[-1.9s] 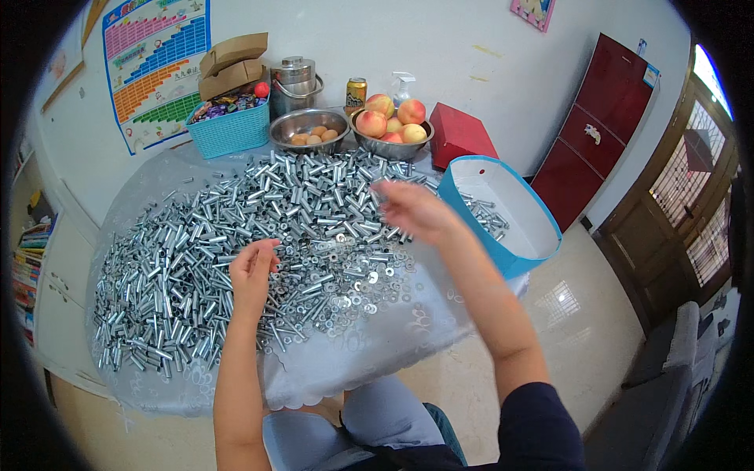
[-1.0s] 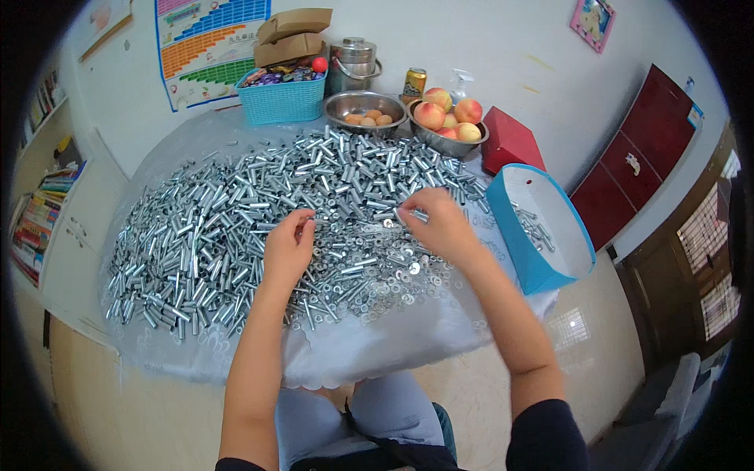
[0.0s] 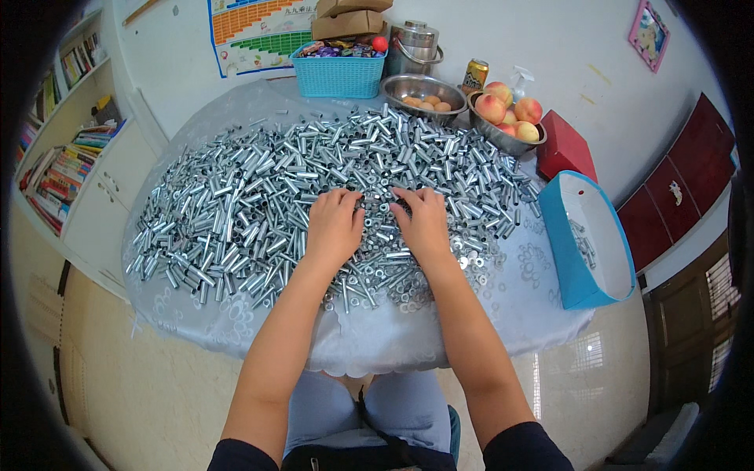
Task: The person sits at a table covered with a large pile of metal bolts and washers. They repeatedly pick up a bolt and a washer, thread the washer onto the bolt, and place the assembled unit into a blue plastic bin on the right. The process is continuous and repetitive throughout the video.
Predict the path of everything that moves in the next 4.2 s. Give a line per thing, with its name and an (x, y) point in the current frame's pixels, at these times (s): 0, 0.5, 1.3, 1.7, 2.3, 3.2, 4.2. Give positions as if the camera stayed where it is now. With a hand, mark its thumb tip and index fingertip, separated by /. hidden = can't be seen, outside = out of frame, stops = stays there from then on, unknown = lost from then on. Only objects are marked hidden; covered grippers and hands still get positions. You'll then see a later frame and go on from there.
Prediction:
silver expansion bolt: hidden hidden hidden hidden (378, 192) (384, 199) (393, 207)
left hand: (360, 214)/(357, 195) (363, 209)/(363, 197) (343, 207)/(342, 201) (347, 206)/(343, 197) (368, 197)/(368, 190) (365, 200)/(369, 194) (376, 204)/(373, 181)
right hand: (398, 209)/(401, 191) (407, 194)/(409, 193) (396, 202)/(395, 198) (382, 216)/(380, 199) (388, 214)/(391, 198) (394, 211)/(393, 195) (390, 214)/(392, 202)

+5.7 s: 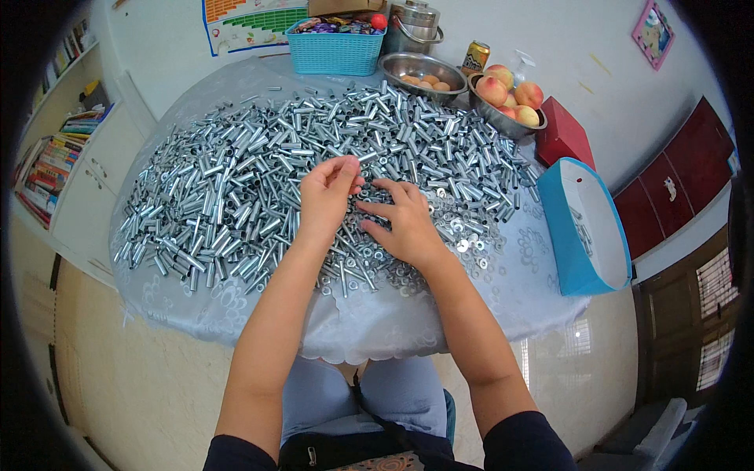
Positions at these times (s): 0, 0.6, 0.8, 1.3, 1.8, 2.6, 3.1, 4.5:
silver expansion bolt: (365, 158) (384, 172) (389, 177) (383, 173) (377, 171) (360, 156) (367, 161) (365, 163)
left hand: (353, 159)/(356, 161) (369, 172)/(372, 173) (375, 177)/(379, 177) (368, 174)/(372, 174) (365, 172)/(369, 171) (347, 160)/(353, 162) (355, 162)/(360, 166) (353, 164)/(358, 167)
right hand: (370, 224)/(364, 209) (406, 177)/(406, 169) (409, 176)/(406, 165) (400, 185)/(400, 162) (383, 203)/(390, 159) (383, 204)/(379, 192) (365, 220)/(364, 209) (369, 237)/(374, 224)

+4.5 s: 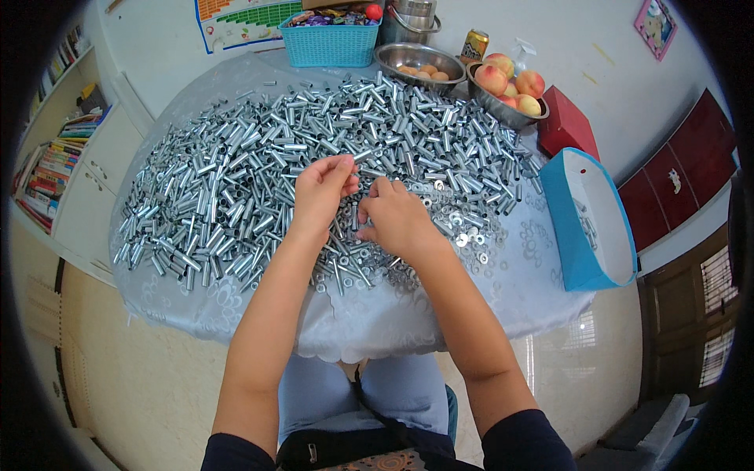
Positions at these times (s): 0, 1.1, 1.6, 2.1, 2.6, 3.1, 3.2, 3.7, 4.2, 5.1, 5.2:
silver expansion bolt: (360, 157) (374, 161) (379, 167) (376, 166) (371, 161) (354, 148) (353, 148) (356, 149) (359, 152) (381, 170) (379, 170)
left hand: (348, 158)/(353, 161) (360, 161)/(365, 164) (364, 166)/(369, 168) (362, 166)/(364, 167) (358, 163)/(360, 162) (340, 152)/(346, 157) (339, 151)/(345, 155) (341, 153)/(346, 157) (345, 155)/(348, 159) (366, 169)/(370, 170) (366, 169)/(370, 170)
right hand: (367, 232)/(371, 219) (399, 167)/(405, 161) (403, 166)/(398, 156) (396, 174)/(393, 161) (379, 180)/(383, 150) (393, 197)/(396, 157) (396, 213)/(390, 183) (382, 218)/(381, 208) (380, 219)/(376, 217) (409, 163)/(416, 153) (405, 165)/(410, 154)

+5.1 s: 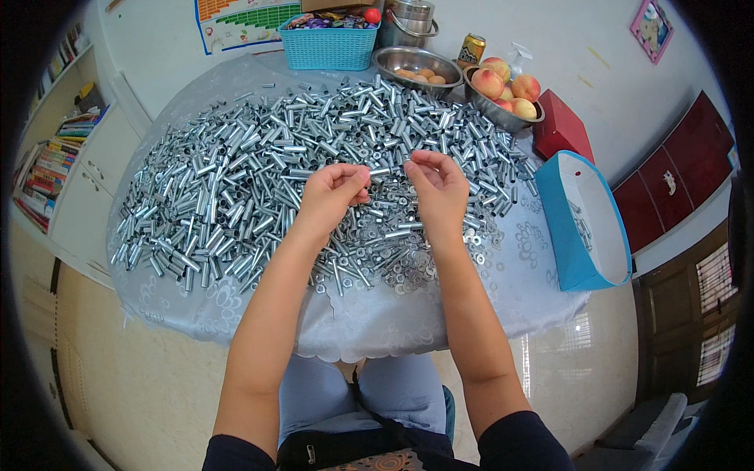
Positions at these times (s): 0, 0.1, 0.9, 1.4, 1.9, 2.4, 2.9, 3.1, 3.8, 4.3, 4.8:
small hex nut: (409, 160) (400, 163) (391, 164) (393, 164) (397, 170) (393, 175) (392, 175) (393, 174) hidden hidden hidden
right hand: (407, 165)/(414, 155) (403, 167)/(408, 157) (402, 171)/(401, 162) (399, 173)/(401, 159) (400, 174)/(401, 162) (395, 175)/(391, 172) (391, 174)/(388, 175) (390, 176)/(389, 173) (390, 178)/(387, 182) (383, 186)/(380, 173) (386, 178)/(387, 174)

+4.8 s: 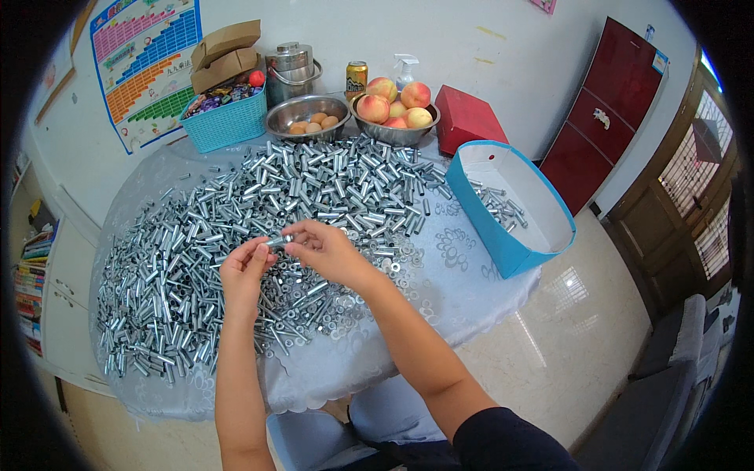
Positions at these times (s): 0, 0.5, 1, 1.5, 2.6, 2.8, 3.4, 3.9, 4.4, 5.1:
silver expansion bolt: (277, 241) (280, 241) (278, 242) (278, 242) (277, 243) (277, 242) (277, 238) (378, 185) (507, 194) hidden
left hand: (264, 245)/(266, 239) (267, 246)/(268, 238) (267, 246)/(268, 238) (264, 245)/(266, 239) (265, 245)/(269, 240) (265, 246)/(269, 239) (270, 247)/(269, 233) (271, 249)/(271, 240) (265, 254)/(267, 247) (241, 255)/(244, 246)
right hand: (289, 244)/(291, 239) (288, 249)/(287, 236) (290, 248)/(290, 239) (287, 251)/(287, 236) (290, 238)/(283, 242) (291, 233)/(281, 237) (297, 228)/(282, 232) (389, 178)/(381, 173) (515, 199)/(513, 194) (311, 245)/(314, 233)

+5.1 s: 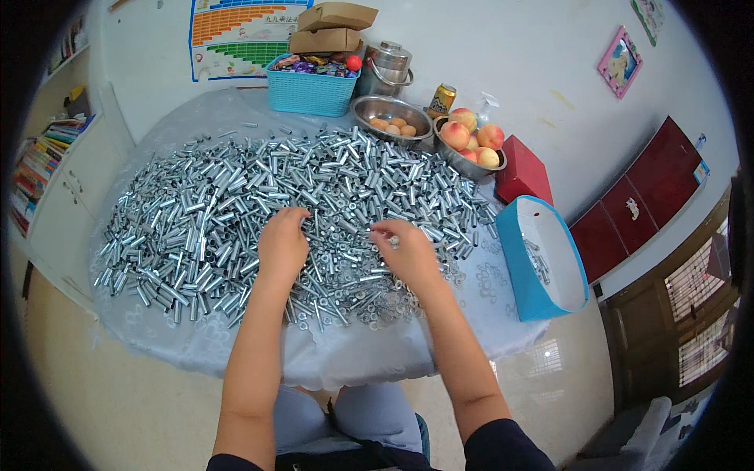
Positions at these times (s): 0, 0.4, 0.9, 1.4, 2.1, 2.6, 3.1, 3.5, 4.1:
silver expansion bolt: hidden hidden hidden (332, 219) (344, 229) (343, 223) (346, 222) (343, 230) (340, 228)
silver metal sleeve: hidden (352, 228) (352, 228) (342, 232) (356, 232) (361, 214) (358, 220) (347, 230) (345, 229)
left hand: (298, 222)/(305, 215) (314, 233)/(308, 227) (311, 244)/(310, 233) (321, 207)/(323, 204) (343, 228)/(341, 227) (336, 224)/(335, 226) (333, 220)/(332, 225) (327, 216)/(335, 213) (322, 208)/(333, 230)
right hand: (375, 238)/(379, 227) (353, 238)/(357, 226) (348, 236)/(349, 222) (341, 243)/(340, 227) (352, 237)/(351, 224) (361, 223)/(358, 215) (360, 223)/(354, 216) (344, 236)/(337, 224) (347, 236)/(342, 222)

